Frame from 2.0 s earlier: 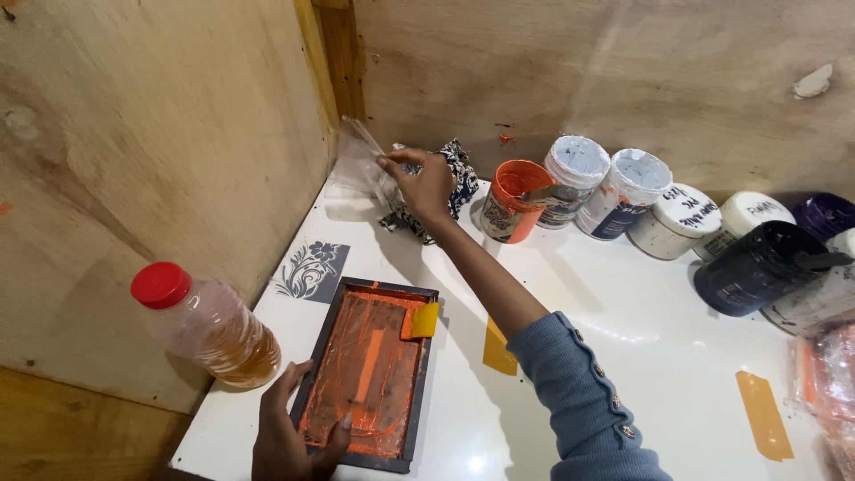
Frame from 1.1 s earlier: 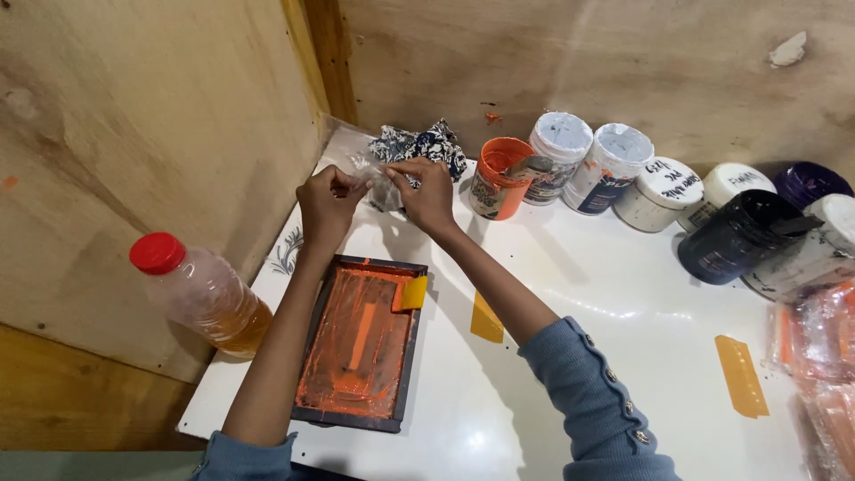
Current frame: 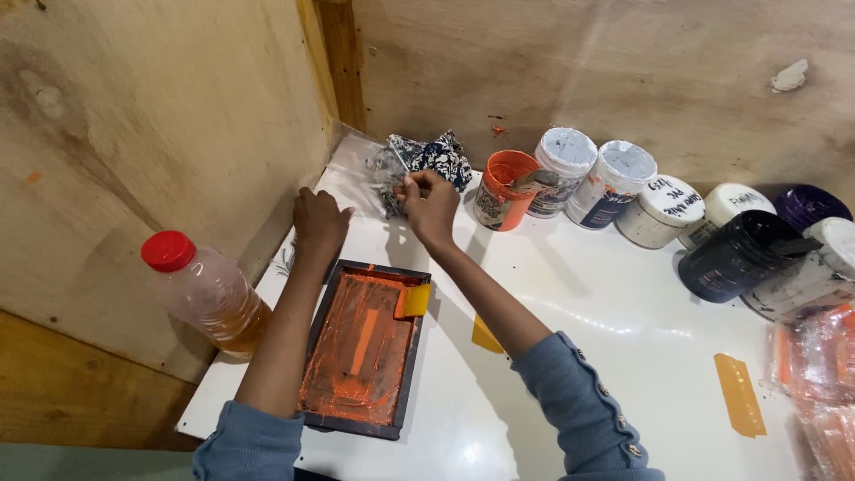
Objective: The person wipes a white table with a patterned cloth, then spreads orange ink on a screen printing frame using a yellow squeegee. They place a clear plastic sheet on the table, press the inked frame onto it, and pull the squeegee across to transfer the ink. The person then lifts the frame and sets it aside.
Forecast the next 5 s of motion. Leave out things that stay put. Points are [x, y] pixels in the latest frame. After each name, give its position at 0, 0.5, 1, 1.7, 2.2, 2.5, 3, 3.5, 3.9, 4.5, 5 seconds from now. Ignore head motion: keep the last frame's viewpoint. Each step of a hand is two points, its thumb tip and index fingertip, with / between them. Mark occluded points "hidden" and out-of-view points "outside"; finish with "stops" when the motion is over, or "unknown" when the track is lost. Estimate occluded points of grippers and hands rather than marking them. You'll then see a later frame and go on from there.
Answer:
clear plastic sheet: [374, 160] [360, 159] [347, 164] [594, 145] [638, 305] [622, 387] [614, 382] [619, 383] [631, 392] [623, 361] [599, 359]
crinkled clear plastic sheet: [337, 187] [330, 190] [303, 196] [325, 201] stops
left hand: [350, 209]/[326, 207] [390, 193]/[373, 160] [354, 185]/[344, 173] [350, 175]/[455, 123] [593, 411]/[578, 301] [542, 359]/[560, 344] [536, 392]/[538, 370] [530, 390]/[527, 373] [536, 422]/[532, 381] [543, 325]/[529, 316] [509, 339]/[506, 306]
right hand: [406, 182]/[402, 179] [388, 171]/[377, 166] [388, 168]/[373, 158] [728, 138]/[707, 110] [724, 311]/[712, 305] [753, 370]/[720, 387] [691, 397]/[698, 347] [720, 368]/[712, 359] [739, 371]/[724, 365] [738, 372]/[716, 379] [702, 369]/[701, 368]

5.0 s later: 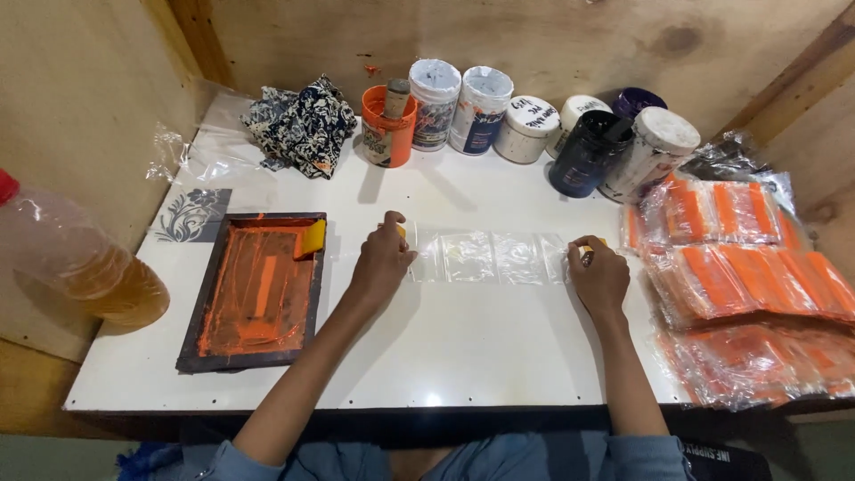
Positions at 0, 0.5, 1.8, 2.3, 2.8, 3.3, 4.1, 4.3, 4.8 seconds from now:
clear plastic sheet: [490, 257] [490, 253] [508, 246] [491, 247] [494, 235] stops
dark screen printing frame with orange ink: [259, 290] [259, 290] [259, 290] [259, 290] [259, 290] [268, 291] [414, 259] [421, 257] [421, 261]
left hand: [408, 253]/[401, 225] [408, 254]/[409, 235] [432, 261]/[427, 233] [433, 261]/[427, 233] [380, 283]/[354, 221] [244, 350]/[181, 288] [385, 331]/[335, 237] [392, 324]/[351, 236] [393, 326]/[355, 242]
right hand: [573, 249]/[574, 249] [579, 246]/[579, 243] [445, 256]/[446, 226] [548, 253]/[556, 231] [547, 249]/[558, 214] [323, 306]/[333, 271] [462, 280]/[467, 245] stops

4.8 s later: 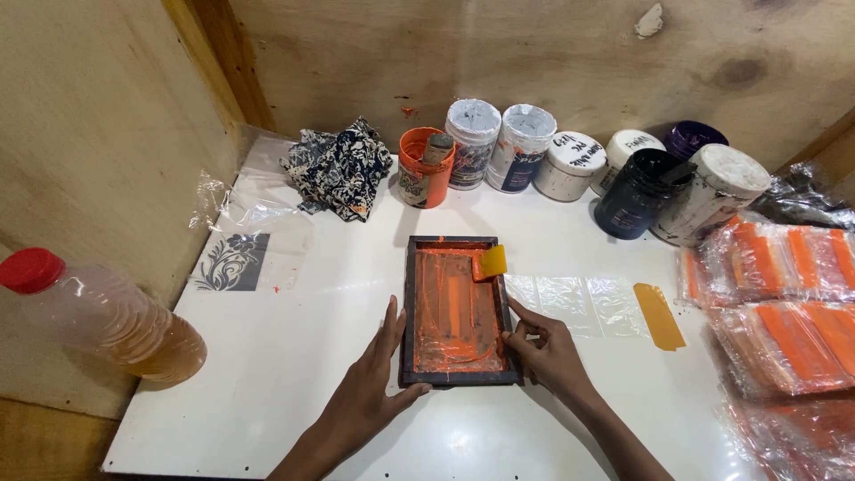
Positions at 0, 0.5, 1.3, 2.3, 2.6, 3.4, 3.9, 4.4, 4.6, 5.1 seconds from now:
yellow squeegee: [490, 262] [490, 262] [489, 264] [466, 249] [458, 250] [453, 252] [442, 270] [442, 300] [444, 310] [445, 340]
left hand: [429, 387]/[390, 295] [433, 388]/[392, 297] [422, 264]/[420, 231] [417, 266]/[417, 235] stops
right hand: [504, 332]/[507, 295] [506, 334]/[508, 298] [515, 264]/[493, 252] [485, 253]/[478, 245] [477, 257]/[472, 250] [471, 257]/[466, 256] [464, 276]/[455, 275] [471, 302]/[458, 304] [472, 318]/[458, 305] [474, 346]/[460, 333]

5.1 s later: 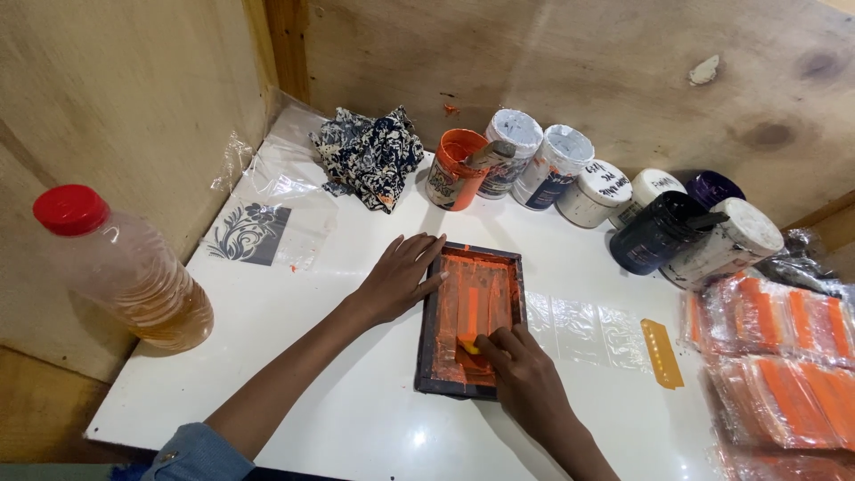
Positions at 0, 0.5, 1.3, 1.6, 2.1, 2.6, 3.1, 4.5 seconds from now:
yellow squeegee: [469, 349] [506, 320] [513, 266] [514, 269] [516, 253] [509, 253] [492, 248] [477, 253]
right hand: [488, 357]/[478, 343] [527, 322]/[509, 304] [517, 261]/[524, 247] [519, 263]/[523, 250] [514, 254]/[516, 244] [508, 256]/[505, 244] [490, 251]/[486, 240] [483, 251]/[479, 242]

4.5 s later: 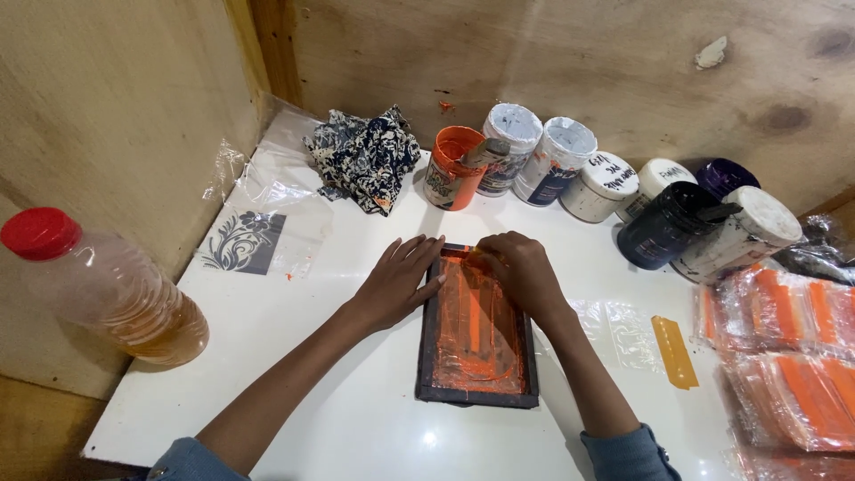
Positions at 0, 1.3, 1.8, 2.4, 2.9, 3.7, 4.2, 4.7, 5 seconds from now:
yellow squeegee: [476, 257] [465, 280] [463, 316] [460, 361] [511, 404] [543, 305] [549, 303] [468, 273] [468, 273]
left hand: [446, 277]/[443, 243] [445, 278]/[444, 240] [446, 279]/[443, 242] [443, 282]/[442, 242] [443, 283]/[442, 242] [442, 275]/[428, 250] [445, 288]/[424, 264] [454, 295]/[426, 277] [444, 296]/[429, 267]
right hand: [482, 254]/[477, 245] [478, 285]/[472, 282] [480, 313]/[470, 311] [476, 354]/[475, 353] [508, 368]/[497, 362] [519, 289]/[526, 274] [538, 281]/[534, 275] [532, 297]/[524, 278] [527, 299]/[523, 275]

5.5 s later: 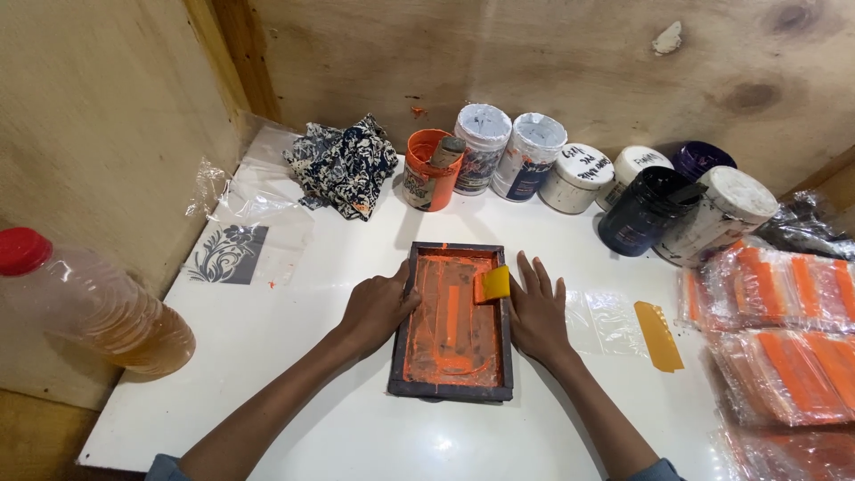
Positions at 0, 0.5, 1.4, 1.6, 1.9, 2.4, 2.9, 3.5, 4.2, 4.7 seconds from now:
dark screen printing frame with orange ink: [453, 319] [382, 295] [367, 300] [367, 300] [367, 300] [367, 300] [367, 300] [367, 300] [364, 300] [382, 295]
red-capped plastic bottle of amber liquid: [92, 303] [92, 303] [92, 303] [95, 313] [125, 294] [236, 179] [357, 171] [267, 178] [254, 209] [256, 215]
left hand: [414, 289]/[406, 266] [349, 267]/[339, 252] [178, 316]/[174, 328] [142, 325]/[0, 336] [176, 310]/[67, 290] [278, 211]/[209, 147] [389, 216]/[340, 142] [305, 209]/[225, 156] [291, 226]/[221, 188] [296, 228]/[219, 191]
right hand: [498, 290]/[499, 266] [497, 290]/[496, 262] [502, 292]/[500, 262] [501, 291]/[499, 263] [500, 291]/[498, 263] [500, 292]/[498, 263] [501, 293]/[499, 263] [499, 289]/[500, 271] [401, 325]/[412, 301] [438, 321]/[428, 300]

